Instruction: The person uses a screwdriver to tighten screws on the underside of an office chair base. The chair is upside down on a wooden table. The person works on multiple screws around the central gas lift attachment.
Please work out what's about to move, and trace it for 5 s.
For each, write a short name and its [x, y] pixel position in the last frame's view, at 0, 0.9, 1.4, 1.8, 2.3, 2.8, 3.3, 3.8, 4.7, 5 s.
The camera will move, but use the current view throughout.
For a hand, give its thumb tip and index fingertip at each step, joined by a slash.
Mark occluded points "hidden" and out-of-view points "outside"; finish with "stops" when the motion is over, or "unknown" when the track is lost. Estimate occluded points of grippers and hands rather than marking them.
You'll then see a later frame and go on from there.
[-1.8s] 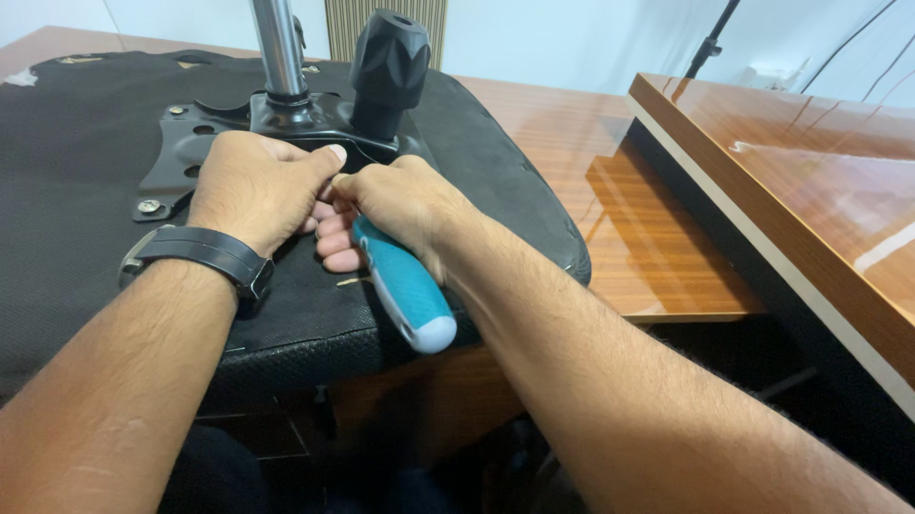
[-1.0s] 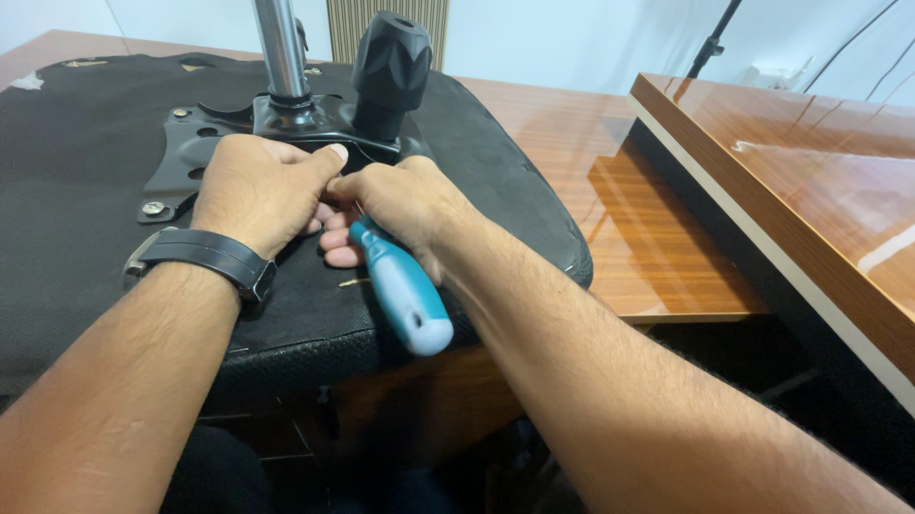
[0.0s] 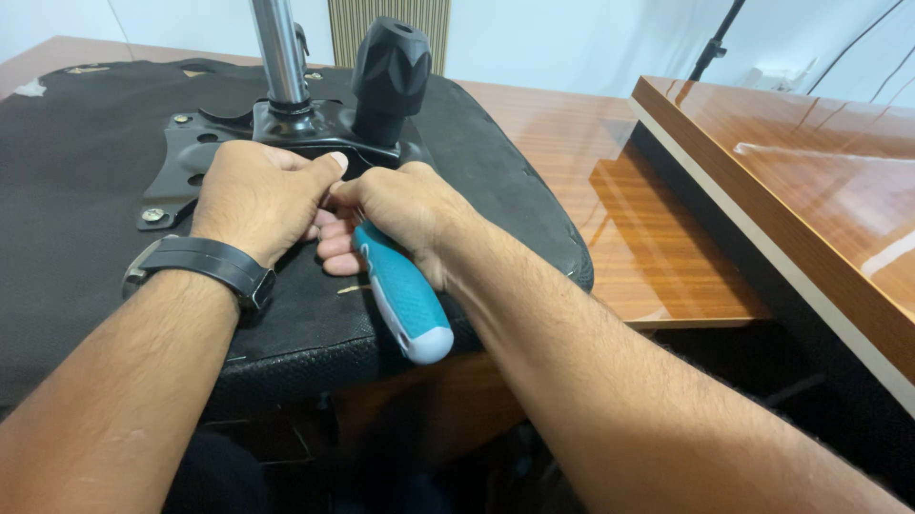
teal and grey screwdriver: [390, 276] [392, 279] [395, 275] [391, 276] [397, 272] [401, 278] [401, 286] [404, 283] [411, 278] [392, 280]
right hand: [343, 194]/[327, 220] [339, 200]/[328, 223] [333, 195]/[325, 217] [331, 203]/[325, 220] [340, 192]/[334, 216] [334, 190]/[328, 218] [339, 197]/[330, 222] [340, 203]/[350, 222] [336, 184]/[323, 219] [329, 192]/[312, 212]

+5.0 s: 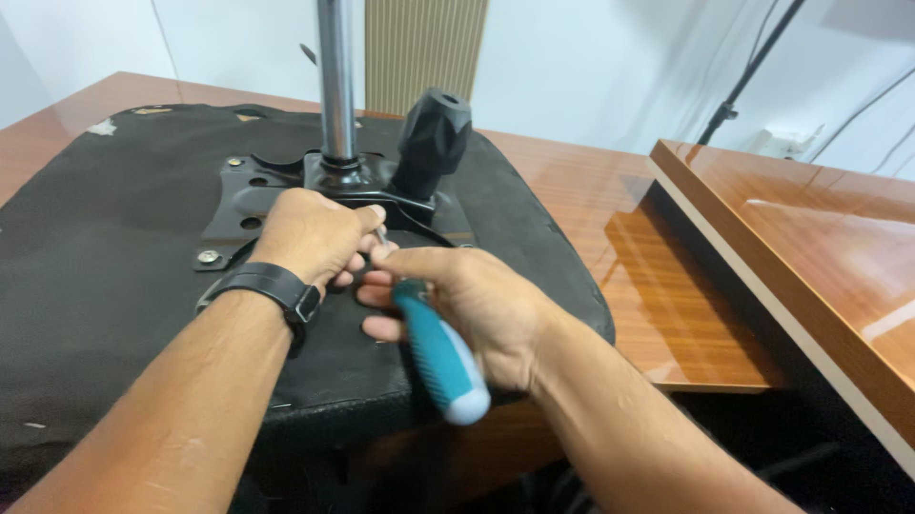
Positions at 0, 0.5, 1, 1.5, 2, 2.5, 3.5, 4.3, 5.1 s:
teal and grey screwdriver: [429, 334] [424, 326] [426, 327] [390, 333] [386, 325] [399, 329] [419, 313] [420, 318] [415, 312]
left hand: [379, 210]/[379, 234] [378, 202]/[382, 235] [390, 229]/[388, 259] [382, 219]/[381, 237] [386, 221]/[383, 244] [389, 223]/[386, 234] [398, 216]/[387, 236] [396, 221]/[369, 214] [397, 220]/[371, 215]
right hand: [379, 250]/[359, 265] [395, 300]/[388, 320] [416, 295]/[402, 318] [364, 292]/[370, 337] [385, 281]/[361, 316] [385, 277]/[377, 325] [415, 268]/[391, 302] [386, 256]/[358, 308] [419, 273]/[377, 307]

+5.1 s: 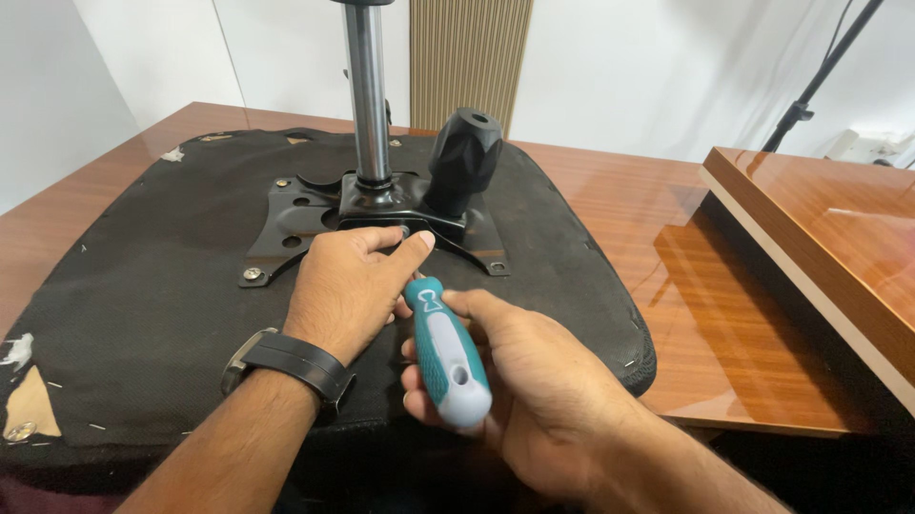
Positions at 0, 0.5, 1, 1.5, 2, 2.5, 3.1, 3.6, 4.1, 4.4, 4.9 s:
teal and grey screwdriver: [440, 336] [444, 344] [428, 345] [451, 347] [453, 348] stops
right hand: [445, 296]/[404, 329] [453, 301]/[404, 321] [441, 305]/[410, 347] [461, 306]/[420, 349] [453, 295]/[426, 352] [456, 304]/[438, 361] [450, 303]/[450, 351] [454, 296]/[441, 357] [445, 298]/[447, 350] [455, 311]/[440, 363] [458, 309]/[446, 360]

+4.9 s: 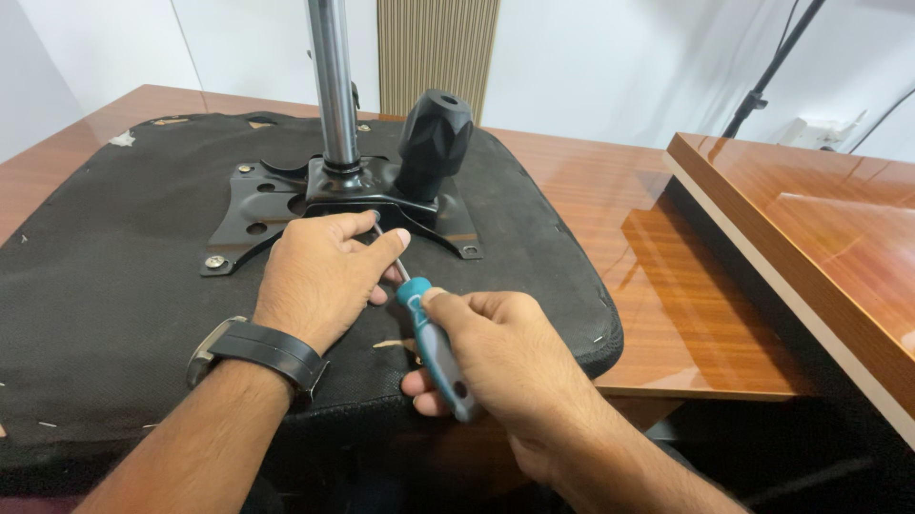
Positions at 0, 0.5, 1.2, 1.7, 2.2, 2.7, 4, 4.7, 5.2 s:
teal and grey screwdriver: [429, 331] [427, 332] [427, 330] [430, 325] [425, 327] [435, 319] [437, 320] [418, 320] [412, 321]
right hand: [426, 293]/[415, 345] [425, 288]/[415, 353] [408, 297]/[433, 331] [413, 308]/[441, 329] [403, 302]/[434, 326] [426, 293]/[430, 310] [417, 306]/[442, 309] [384, 321]/[437, 318] [414, 271]/[389, 360]

